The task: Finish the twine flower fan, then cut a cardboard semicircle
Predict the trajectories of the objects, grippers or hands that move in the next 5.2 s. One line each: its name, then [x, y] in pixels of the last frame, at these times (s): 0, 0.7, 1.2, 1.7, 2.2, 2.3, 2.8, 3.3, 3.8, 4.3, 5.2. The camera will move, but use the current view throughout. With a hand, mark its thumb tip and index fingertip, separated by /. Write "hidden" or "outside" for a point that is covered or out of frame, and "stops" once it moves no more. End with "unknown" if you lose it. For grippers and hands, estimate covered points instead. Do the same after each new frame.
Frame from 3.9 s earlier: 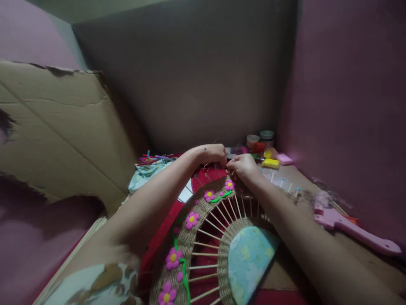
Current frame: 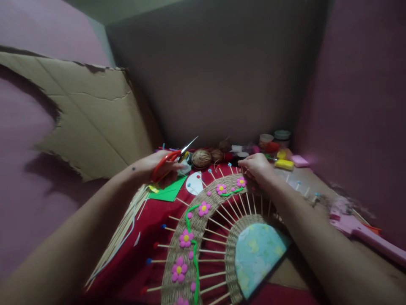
twine fan with pink flowers: hidden [231, 209] [219, 214] [219, 214] [236, 203] [234, 205] [225, 206] [223, 202] stops
red and yellow scissors: [173, 159] [181, 183] [182, 184] [181, 183] [177, 186] [175, 188] [186, 188] stops
bundle of colorful pipe cleaners: [173, 150] [173, 150] [173, 150] [173, 150] [173, 150] [173, 150] [173, 150] [173, 150] [161, 154] [161, 153] [175, 143]
left hand: [188, 167]/[178, 174] [184, 185]/[179, 184] [182, 187]/[178, 187] [181, 187]/[176, 189] [175, 187]/[170, 190] [173, 188]/[168, 191] [185, 190]/[182, 189] stops

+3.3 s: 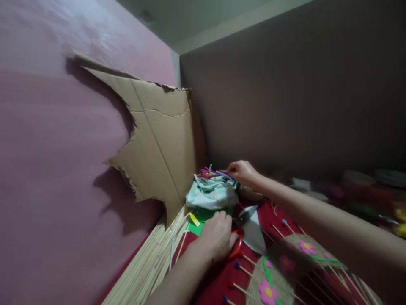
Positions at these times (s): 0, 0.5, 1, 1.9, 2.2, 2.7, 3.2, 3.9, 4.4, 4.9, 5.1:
bundle of colorful pipe cleaners: [213, 174] [205, 172] [205, 172] [230, 165] [237, 164] [236, 168] [234, 176] [238, 189] [221, 175] [218, 182] [218, 182]
orange pipe cleaner: hidden hidden hidden hidden hidden hidden hidden [230, 196] [230, 205] [228, 228] [267, 242]
left hand: [237, 235]/[231, 227] [237, 234]/[233, 225] [235, 235]/[232, 226] [238, 233]/[232, 225] [238, 233]/[232, 225] [236, 233]/[231, 226] [220, 203]/[217, 195] [231, 201]/[226, 199] unknown
right hand: [231, 173]/[226, 174] [208, 170]/[207, 171] [208, 170]/[209, 171] [231, 169]/[233, 172] [236, 167]/[238, 169] [239, 171]/[241, 172] [240, 181]/[233, 176] [236, 192]/[230, 190] [224, 177]/[221, 178] [238, 180]/[227, 171] [257, 201]/[238, 191]

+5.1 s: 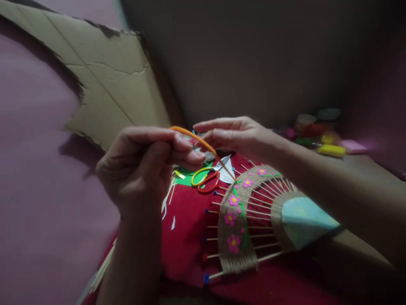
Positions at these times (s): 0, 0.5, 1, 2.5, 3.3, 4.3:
orange pipe cleaner: [200, 141] hidden [256, 144] [191, 181] [217, 171] [218, 172]
right hand: [210, 134]/[197, 132] [252, 132]/[241, 159] [247, 153]/[242, 172] [229, 177]/[226, 176] [226, 171]/[224, 171] [227, 171]/[225, 171]

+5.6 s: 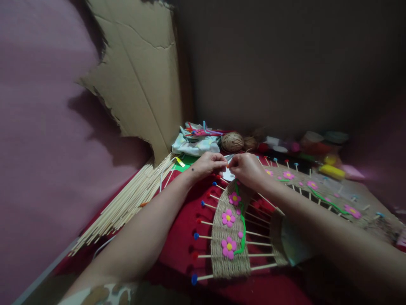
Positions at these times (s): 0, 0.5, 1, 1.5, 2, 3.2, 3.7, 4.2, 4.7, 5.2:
red and yellow scissors: [228, 158] [228, 158] [228, 158] [228, 158] [228, 158] [217, 167] [206, 151] [199, 167] [224, 207] [229, 191]
orange pipe cleaner: [222, 167] [223, 165] [221, 168] [223, 165] [224, 164] [205, 175] [204, 176] [218, 173] [195, 182] [190, 184]
left hand: [229, 165]/[228, 167] [232, 164]/[231, 167] [226, 173]/[226, 175] [230, 164]/[227, 167] [231, 169]/[229, 171] [210, 174]/[208, 172] [197, 155]/[199, 151] [208, 171]/[212, 171] [231, 217]/[244, 216] [235, 193]/[250, 197]

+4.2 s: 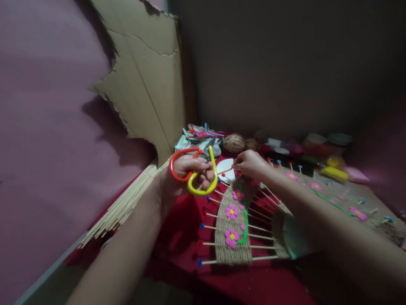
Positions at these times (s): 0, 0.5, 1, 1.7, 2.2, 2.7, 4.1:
twine fan with pink flowers: [273, 203] [272, 202] [272, 204] [270, 200] [271, 201] [269, 206] [265, 199]
red and yellow scissors: [199, 167] [224, 206] [230, 191] [225, 182] [201, 164] [191, 166] [191, 166]
orange pipe cleaner: [219, 174] [196, 182] [191, 183] [191, 183] [203, 176] [216, 168] [224, 160]
left hand: [208, 170]/[211, 170] [228, 214]/[240, 213] [233, 192]/[247, 195] [234, 175]/[236, 182] [194, 170]/[196, 167] [217, 170]/[215, 171] [225, 165]/[221, 166]
right hand: [236, 168]/[233, 170] [237, 167]/[233, 167] [234, 166]/[231, 166] [237, 163]/[234, 164] [233, 168]/[234, 169] [231, 173]/[230, 171] [358, 175]/[349, 178]

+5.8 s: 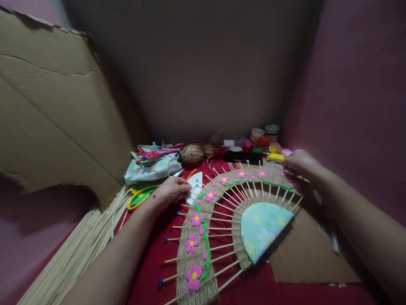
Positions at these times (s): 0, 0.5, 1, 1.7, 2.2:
twine fan with pink flowers: [233, 208] [233, 207] [234, 205] [214, 201] [210, 204]
orange pipe cleaner: [185, 180] [185, 184] [166, 193] [156, 169] [153, 170]
left hand: [194, 186]/[189, 193] [197, 192]/[194, 193] [202, 186]/[196, 195] [192, 175]/[180, 181] [189, 176]/[178, 183]
right hand: [284, 165]/[282, 166] [286, 163]/[285, 164] [287, 161]/[286, 164] [278, 171]/[280, 172] [276, 175]/[276, 175]

